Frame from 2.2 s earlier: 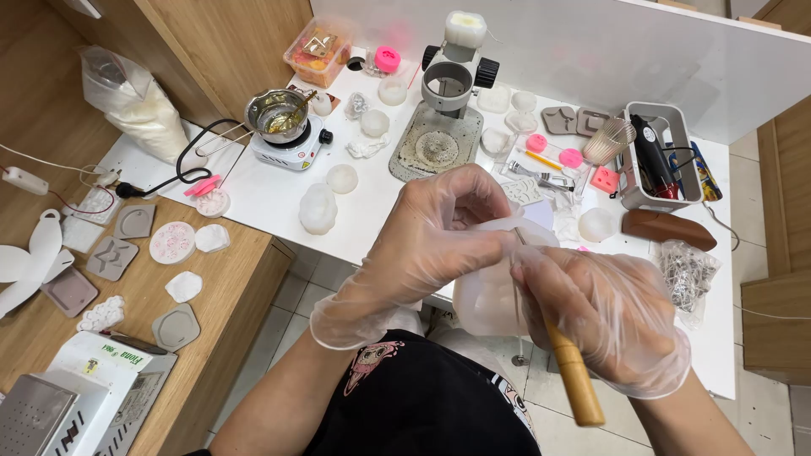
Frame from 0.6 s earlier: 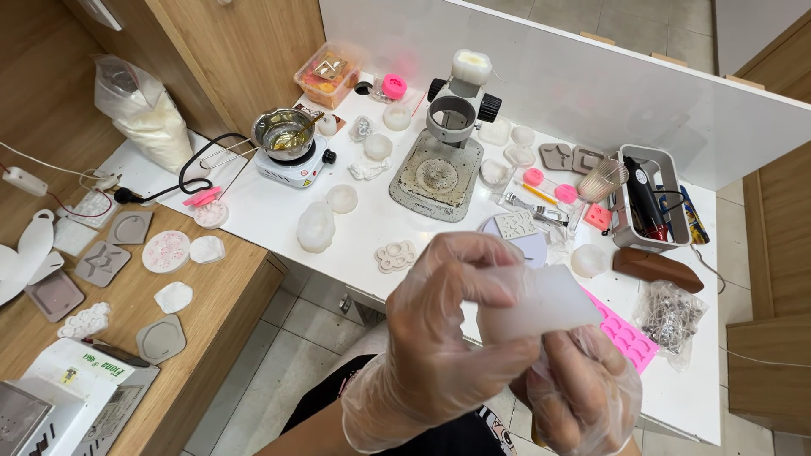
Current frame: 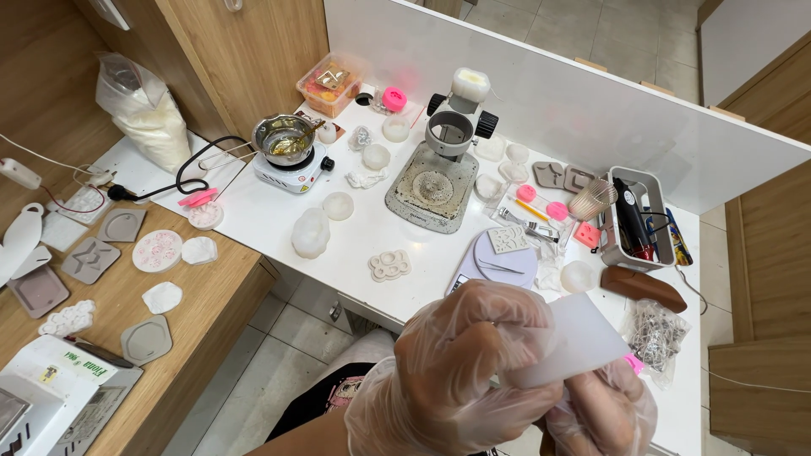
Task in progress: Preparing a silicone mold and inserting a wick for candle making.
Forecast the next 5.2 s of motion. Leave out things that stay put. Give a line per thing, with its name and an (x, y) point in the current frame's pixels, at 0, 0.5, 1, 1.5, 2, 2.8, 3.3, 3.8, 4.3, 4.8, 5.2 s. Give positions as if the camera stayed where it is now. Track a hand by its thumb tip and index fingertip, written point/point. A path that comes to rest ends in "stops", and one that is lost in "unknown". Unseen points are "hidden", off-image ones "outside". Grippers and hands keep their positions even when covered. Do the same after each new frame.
translucent square silicone mold: (570, 339) (571, 335) (578, 324) (559, 211) (563, 261) (556, 272) (553, 271) (553, 276) (552, 278) (548, 280) (547, 284)
wooden-handled awl: hidden hidden (568, 443) (572, 295) (644, 319) (661, 346) (640, 339) (661, 354) (651, 355) (645, 348) (668, 343)
candle wick with metal tab: hidden hidden hidden hidden (565, 284) (561, 304) (555, 300) (555, 304) (552, 306) (549, 306) (544, 307)
left hand: (560, 367)/(521, 358) (560, 361)/(545, 355) (571, 358)/(545, 346) (574, 204)/(557, 178) (576, 231)/(570, 223) (556, 242)/(566, 231) (560, 242)/(565, 232) (553, 246)/(564, 235) (552, 248)/(566, 235) (550, 253)/(564, 237) (546, 251)/(562, 237)
right hand: (539, 399)/(558, 353) (543, 388)/(550, 364) (555, 366)/(564, 390) (543, 235)/(552, 240) (594, 245)/(585, 254) (580, 280)/(601, 282) (575, 269)/(593, 278) (579, 277)/(600, 292) (575, 284)/(596, 290) (575, 282)/(588, 289) (588, 279)/(606, 288)

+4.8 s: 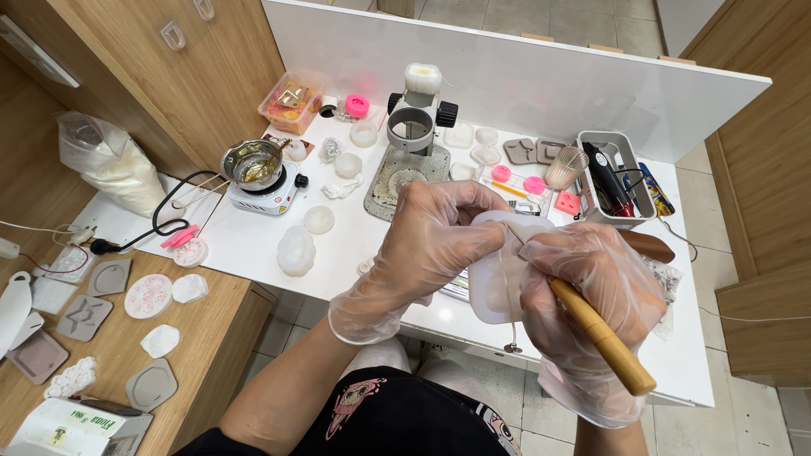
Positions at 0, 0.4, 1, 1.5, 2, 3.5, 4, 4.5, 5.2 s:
translucent square silicone mold: (502, 266) (502, 269) (449, 255) (415, 250) (429, 233) (470, 257) (472, 259) stops
wooden-handled awl: (588, 319) (611, 310) (674, 225) (550, 276) (542, 274) stops
candle wick with metal tab: (507, 291) (502, 293) (443, 273) (413, 266) (428, 250) (481, 275) (481, 280) stops
curved metal tweezers: hidden hidden (492, 247) (492, 247) hidden (506, 247) stops
left hand: (498, 239)/(511, 220) (494, 238)/(510, 220) (442, 230)/(452, 223) (408, 232)/(412, 228) (423, 215)/(427, 213) (460, 229)/(468, 220) (458, 232)/(466, 224) (463, 234)/(471, 226) (464, 234)/(472, 227)
right hand: (524, 263)/(536, 268) (540, 258)/(555, 264) (633, 245)/(618, 248) (542, 298)/(548, 301) (468, 267)/(480, 250) (493, 246)/(496, 240) (502, 251)/(503, 244) stops

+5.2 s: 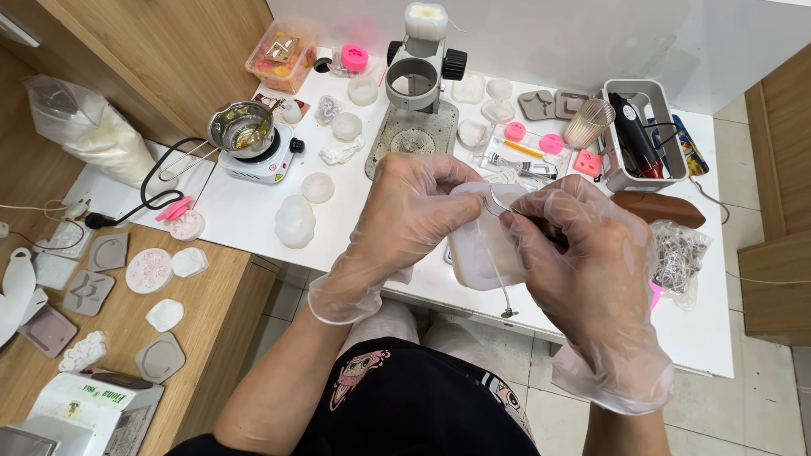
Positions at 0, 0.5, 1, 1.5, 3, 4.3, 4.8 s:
translucent square silicone mold: (485, 238) (481, 243) (482, 242) (473, 224) (432, 214) stops
candle wick with metal tab: (493, 261) (488, 267) (481, 270) (470, 255) (318, 311) hidden hidden
curved metal tweezers: (525, 219) (520, 218) (525, 220) (479, 243) (351, 294) hidden hidden
left hand: (473, 205)/(483, 196) (469, 213)/(481, 201) (466, 211)/(481, 198) (463, 214)/(461, 204) outside outside outside
right hand: (514, 223)/(522, 215) (511, 223)/(515, 213) (513, 231)/(519, 225) (456, 254)/(460, 251) (328, 318)/(334, 319) unknown

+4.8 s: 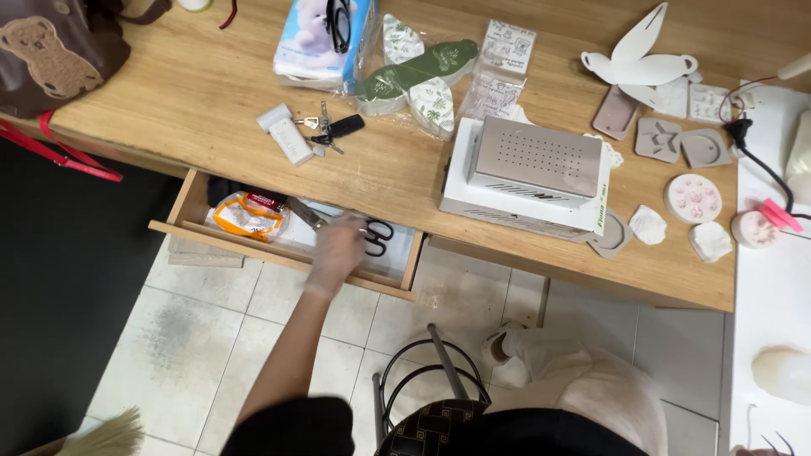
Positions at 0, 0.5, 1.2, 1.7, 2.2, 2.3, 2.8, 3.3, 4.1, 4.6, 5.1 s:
candle wick with metal tab: hidden (749, 440) outside outside outside outside outside outside outside outside outside
black-handled scissors: (367, 234) (386, 243) (305, 301) (416, 292) (587, 279) (724, 332) outside outside outside outside outside
wooden drawer: (294, 237) (294, 237) (276, 255) hidden hidden hidden hidden hidden hidden hidden hidden
left hand: (363, 236)/(365, 233) (364, 246)/(381, 231) (312, 290)/(315, 287) unknown

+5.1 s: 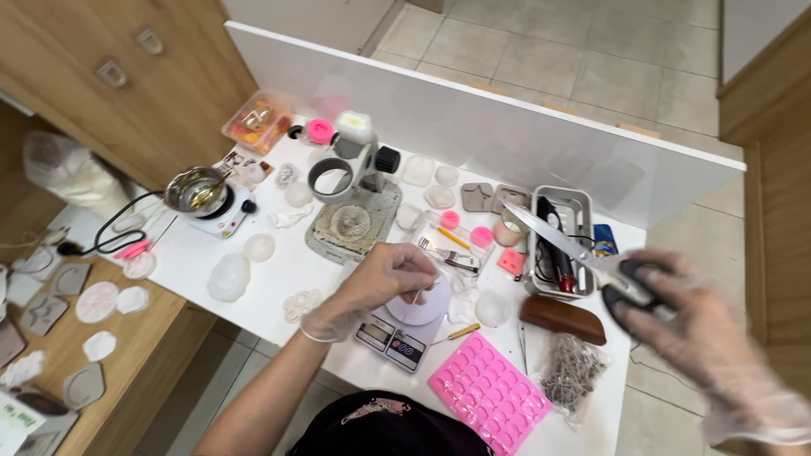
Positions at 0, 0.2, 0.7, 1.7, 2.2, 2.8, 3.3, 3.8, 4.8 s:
candle wick with metal tab: (424, 281) (447, 279) (442, 272) hidden hidden hidden (483, 238) (565, 304) (556, 300)
black-handled scissors: (602, 267) (515, 269) (492, 241) hidden hidden (541, 267) (520, 342) (565, 397) (553, 378)
left hand: (431, 284)/(435, 278) (443, 281)/(454, 269) (432, 281)/(441, 262) unknown
right hand: (616, 314)/(616, 279) (491, 296)/(480, 298) (444, 281)/(450, 275) unknown

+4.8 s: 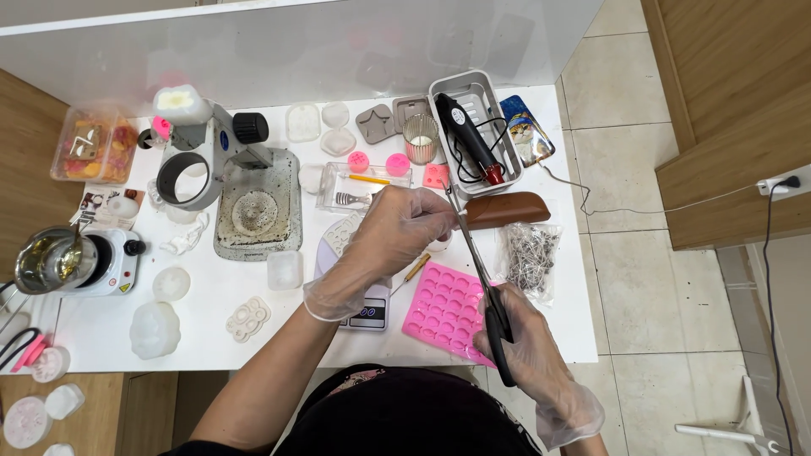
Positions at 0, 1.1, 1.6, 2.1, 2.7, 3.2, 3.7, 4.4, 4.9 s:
candle wick with metal tab: (454, 218) hidden hidden (423, 204) (420, 205) (425, 199) (425, 200) hidden hidden
black-handled scissors: (485, 289) (467, 256) (464, 253) (513, 287) (471, 278) (466, 272) (464, 277) (472, 275) (466, 268)
left hand: (448, 223)/(456, 228) (439, 226)/(442, 231) (435, 225)/(443, 220) (411, 200)/(425, 208) (414, 211)/(418, 222) (413, 209)/(421, 209) (418, 202)/(422, 209) (412, 218)/(418, 210) (398, 221)/(412, 220)
right hand: (474, 338)/(473, 318) (454, 314)/(476, 294) (451, 316)/(478, 288) (493, 329)/(512, 330) (460, 334)/(466, 307) (455, 326)/(464, 302) (467, 325)/(454, 315) (463, 331)/(458, 291) (455, 321)/(468, 302)

